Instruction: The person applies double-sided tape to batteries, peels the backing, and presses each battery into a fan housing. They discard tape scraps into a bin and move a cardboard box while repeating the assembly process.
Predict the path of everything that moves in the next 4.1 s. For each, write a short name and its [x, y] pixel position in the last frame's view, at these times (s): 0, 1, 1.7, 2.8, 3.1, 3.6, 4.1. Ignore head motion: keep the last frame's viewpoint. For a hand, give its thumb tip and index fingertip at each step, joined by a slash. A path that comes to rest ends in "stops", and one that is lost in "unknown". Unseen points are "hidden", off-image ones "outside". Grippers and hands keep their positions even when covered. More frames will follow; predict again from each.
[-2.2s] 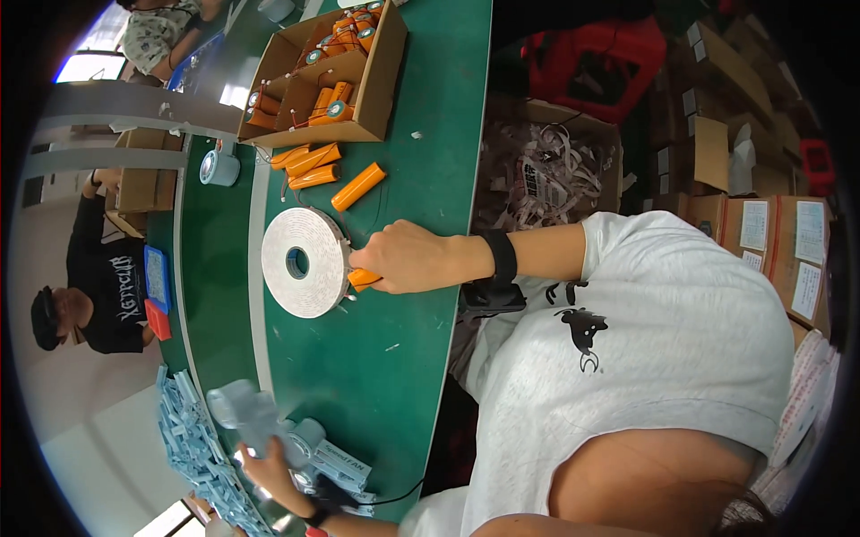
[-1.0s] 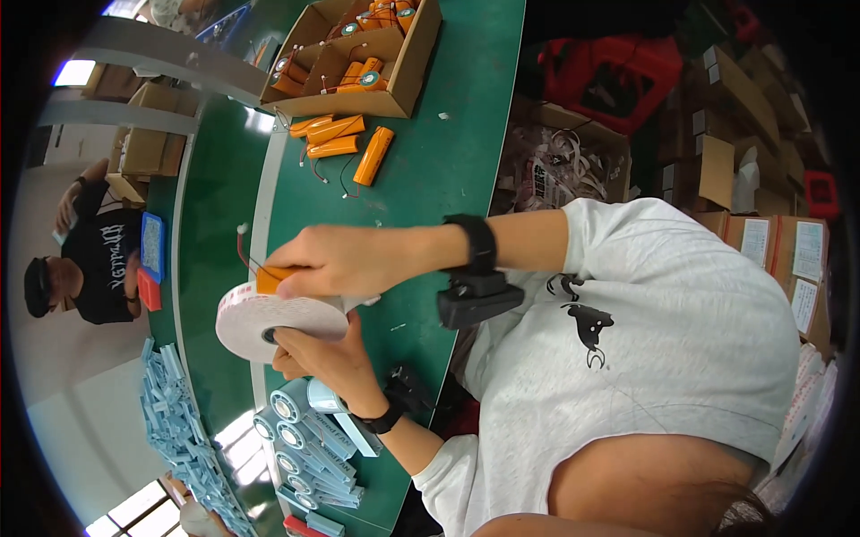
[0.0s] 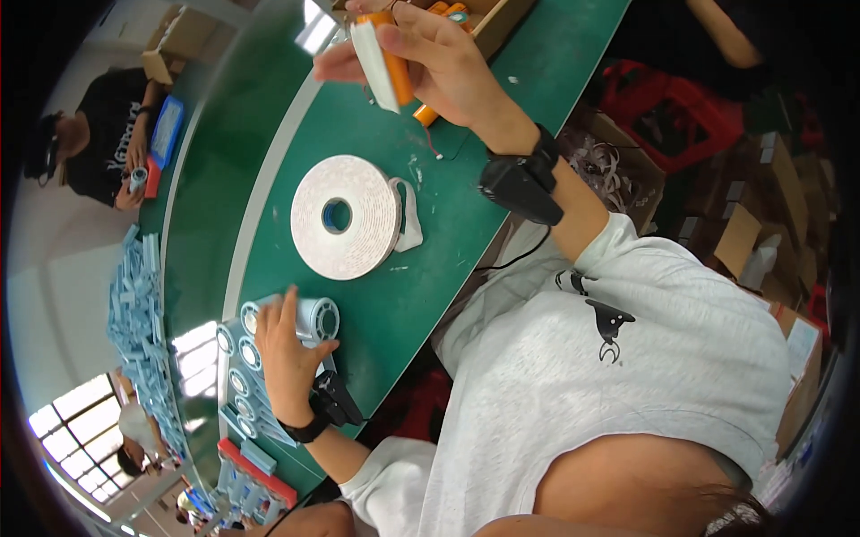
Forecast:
white double-sided tape roll: [345, 216] [345, 216] [345, 216] [345, 216] [349, 215] [322, 216] [238, 272]
orange battery with wires: [391, 60] [310, 411] hidden [221, 166] [264, 100] stops
orange battery with wires: [427, 114] [427, 114] [427, 114] [401, 116] [436, 133] [409, 179] [364, 160]
light blue fan housing: [313, 324] [358, 347] [329, 325] [218, 184] [272, 76] stops
left hand: [321, 335]/[271, 278] [359, 337]/[348, 321] [357, 291]/[348, 300] [212, 199]/[187, 184] [360, 291]/[326, 229] [373, 251]/[307, 222] [301, 267]/[225, 273]
right hand: outside/[342, 14] [367, 339]/[344, 326] [398, 298]/[381, 297] [415, 131]/[385, 122] [434, 90]/[399, 113] [381, 209]/[397, 208] [354, 208]/[356, 193]

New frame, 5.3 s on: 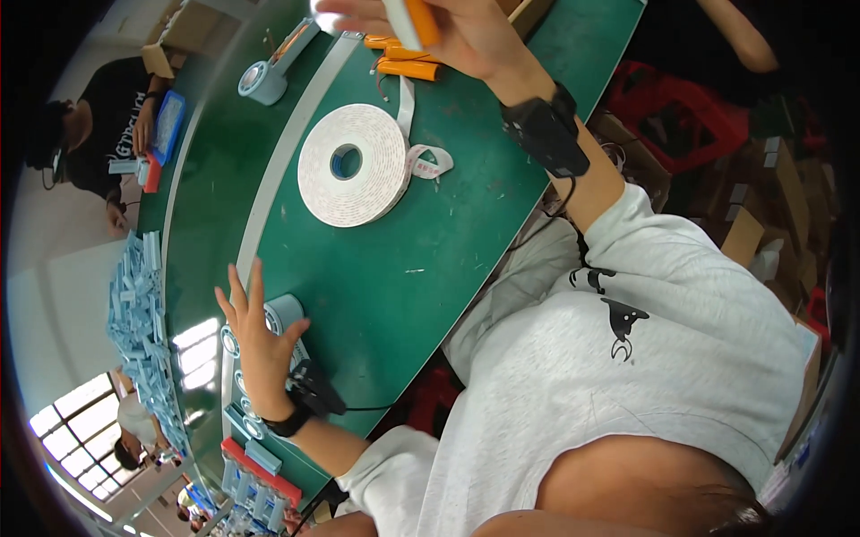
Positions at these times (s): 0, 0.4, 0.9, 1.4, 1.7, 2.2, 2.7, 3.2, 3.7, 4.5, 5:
white double-sided tape roll: [353, 165] [353, 165] [353, 165] [353, 165] [353, 165] [353, 165] [353, 165] [340, 182] [307, 210] [268, 243] [280, 233]
orange battery with wires: [421, 21] [318, 181] [274, 373] hidden hidden hidden [221, 185] [290, 56] stops
orange battery with wires: [407, 68] [407, 68] [407, 68] [407, 68] [407, 68] [407, 68] [392, 65] [379, 63] [394, 118] [287, 195] [306, 142]
light blue fan housing: [284, 320] [339, 320] [323, 332] [318, 332] [331, 338] [332, 330] [217, 205] [270, 89] stops
left hand: [297, 307]/[256, 265] [320, 319]/[297, 299] [351, 324]/[343, 316] [343, 298]/[337, 305] [337, 289]/[333, 297] [340, 311]/[304, 277] [218, 212]/[200, 210] [377, 208]/[327, 173] [364, 219]/[290, 209] [321, 230]/[263, 243] [351, 209]/[285, 228]
right hand: outside [349, 188]/[312, 168] [358, 320]/[333, 305] [386, 322]/[371, 315] [391, 308]/[386, 304] [362, 294]/[360, 285] [367, 94]/[368, 85] [383, 74]/[354, 48] [368, 148]/[372, 123] [286, 216]/[282, 198] [293, 125]/[282, 129]

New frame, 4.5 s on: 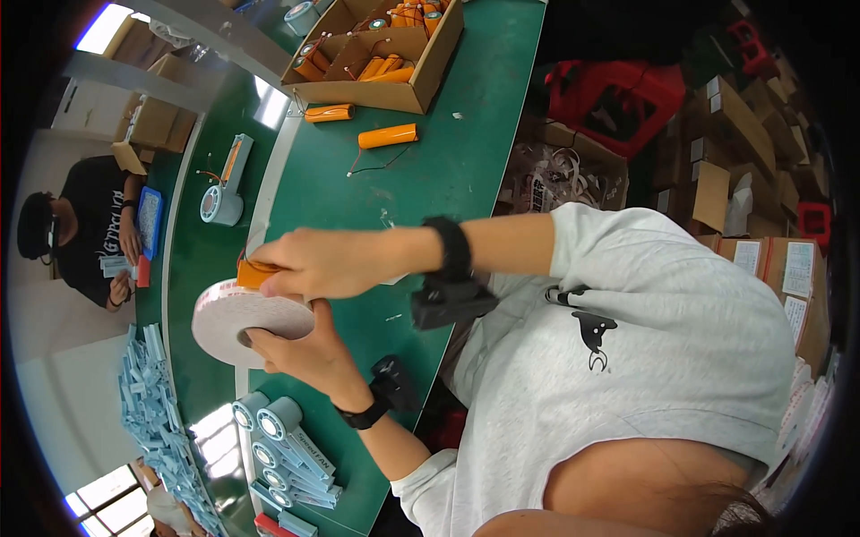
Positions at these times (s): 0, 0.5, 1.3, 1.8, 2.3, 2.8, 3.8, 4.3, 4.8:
white double-sided tape roll: [253, 324] [262, 313] [335, 246] [335, 246] [335, 246] [335, 246] [335, 246] [281, 262] [237, 349]
orange battery with wires: [259, 277] [269, 226] [310, 267] [326, 366] hidden hidden [207, 230] stops
orange battery with wires: [387, 136] [387, 136] [387, 136] [387, 136] [387, 136] [387, 136] [386, 146] [386, 194] [289, 239]
light blue fan housing: [289, 428] [289, 428] [290, 431] [339, 385] [327, 398] [314, 396] [205, 263] stops
left hand: [302, 306]/[252, 327] [325, 280]/[269, 310] [283, 431]/[254, 416] [354, 399]/[331, 391] [330, 388]/[329, 388] [322, 391]/[315, 388] [341, 315]/[293, 263] [329, 282]/[267, 274] [301, 304]/[236, 323]
right hand: [264, 297]/[258, 281] [255, 213]/[246, 218] [336, 273]/[301, 266] [336, 368]/[311, 360] [375, 360]/[365, 358] [352, 385]/[352, 381] [362, 127]/[350, 168] [343, 237]/[354, 241] [281, 245]/[287, 240]

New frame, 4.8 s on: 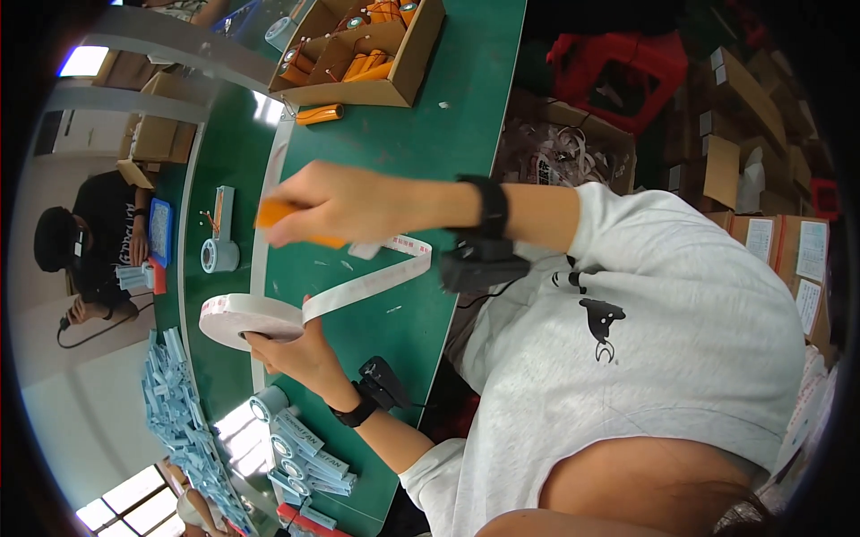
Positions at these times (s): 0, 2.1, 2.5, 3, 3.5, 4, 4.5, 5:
white double-sided tape roll: [253, 322] [331, 215] stops
orange battery with wires: [296, 222] [334, 250] [334, 300] [344, 298] [351, 296] [356, 295] [339, 290] [303, 244]
orange battery with wires: [318, 114] [318, 114] [318, 114] [318, 114] [318, 114] [318, 114] [318, 114] [338, 108]
light blue fan housing: hidden [323, 320] [306, 334] [239, 446] [266, 378] [291, 315] [360, 276] [232, 231]
left hand: [316, 279]/[253, 298] [311, 317]/[277, 320] [342, 325]/[332, 304] [325, 311]/[317, 314] [327, 302]/[320, 302] [325, 309]/[303, 284] [315, 326]/[281, 284] [224, 261]/[207, 250]
right hand: [293, 225]/[300, 219] [358, 264]/[324, 253] [349, 293]/[324, 282] [357, 297]/[338, 295] [379, 290]/[359, 290] [375, 286]/[363, 282] [333, 301]/[311, 281] [312, 133]/[312, 124]

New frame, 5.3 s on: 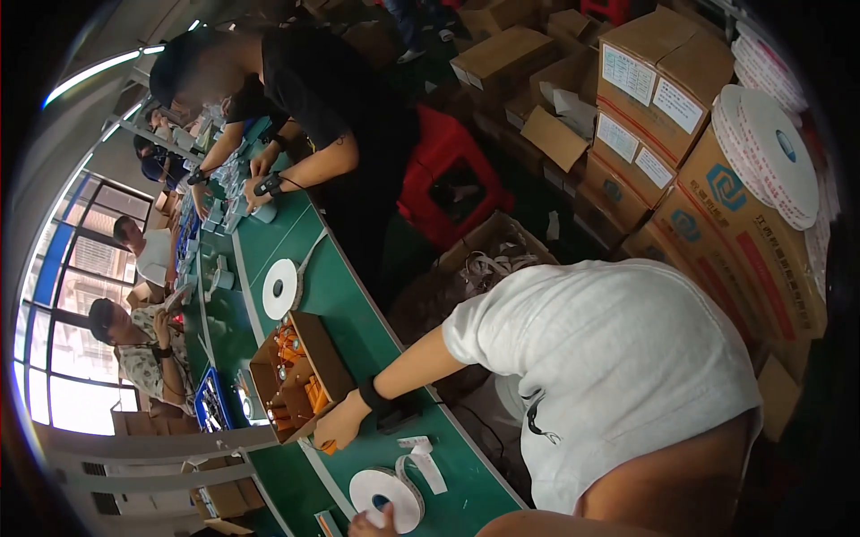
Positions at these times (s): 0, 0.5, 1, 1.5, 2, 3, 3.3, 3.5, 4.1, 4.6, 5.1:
white double-sided tape roll: [386, 501] outside outside outside [358, 531] [389, 484] stops
orange battery with wires: [347, 530] [309, 520] [309, 520] [309, 520] hidden hidden hidden hidden hidden hidden hidden
orange battery with wires: [327, 444] [381, 494] [363, 474] [362, 536] [323, 492] [378, 533] outside outside outside [437, 531] outside
left hand: [394, 512]/[364, 512] [408, 520]/outside outside [427, 525]/outside [396, 497]/[367, 530] outside outside outside outside outside outside
right hand: [341, 453]/[335, 446] [406, 518]/[407, 499] [389, 484]/[386, 475] outside [300, 486]/[295, 492] [396, 525]/[377, 528] outside outside [441, 531]/[438, 531] [455, 531]/outside [286, 414]/[273, 405]

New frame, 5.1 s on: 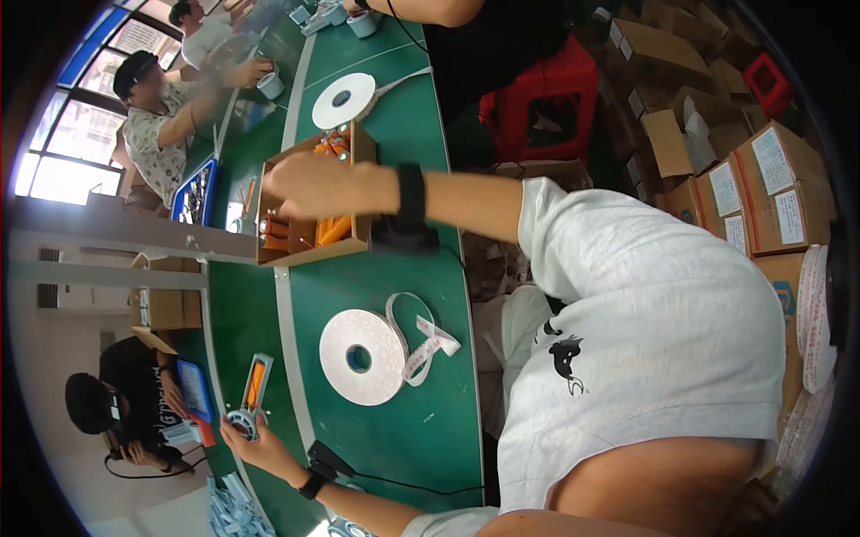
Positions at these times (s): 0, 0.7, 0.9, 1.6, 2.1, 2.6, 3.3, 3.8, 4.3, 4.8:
open cardboard battery box: [316, 199] [316, 199] [316, 199] [317, 201] [290, 205] [264, 190] [285, 211] [363, 33] [660, 125] hidden
cardboard divider insert: [298, 226] [194, 137] [339, 65] hidden hidden hidden hidden hidden hidden hidden
orange battery with wires: [255, 384] [274, 367] [273, 366] [279, 338] [279, 338] [279, 338] [279, 338] [279, 338] hidden hidden
light blue fan housing: [249, 407] [278, 391] [278, 390] [281, 365] [281, 365] [281, 365] [281, 365] [281, 365] hidden hidden
left hand: [254, 417]/[224, 416] [298, 404]/[260, 406] [297, 406]/[258, 408] [365, 255]/[326, 206] [380, 229]/[286, 206] [377, 242]/[315, 205] [389, 232]/[351, 205] [378, 212]/[368, 185] [407, 241]/[388, 209] [393, 239]/[373, 207]
right hand: [287, 223]/[277, 208] [208, 115]/[200, 109] [351, 50]/[334, 37] [329, 143]/[332, 143] [290, 149]/[283, 131] [298, 212]/[270, 154] [335, 220]/[284, 159] [438, 41]/outside [696, 122]/[702, 121] [639, 100]/[634, 107]

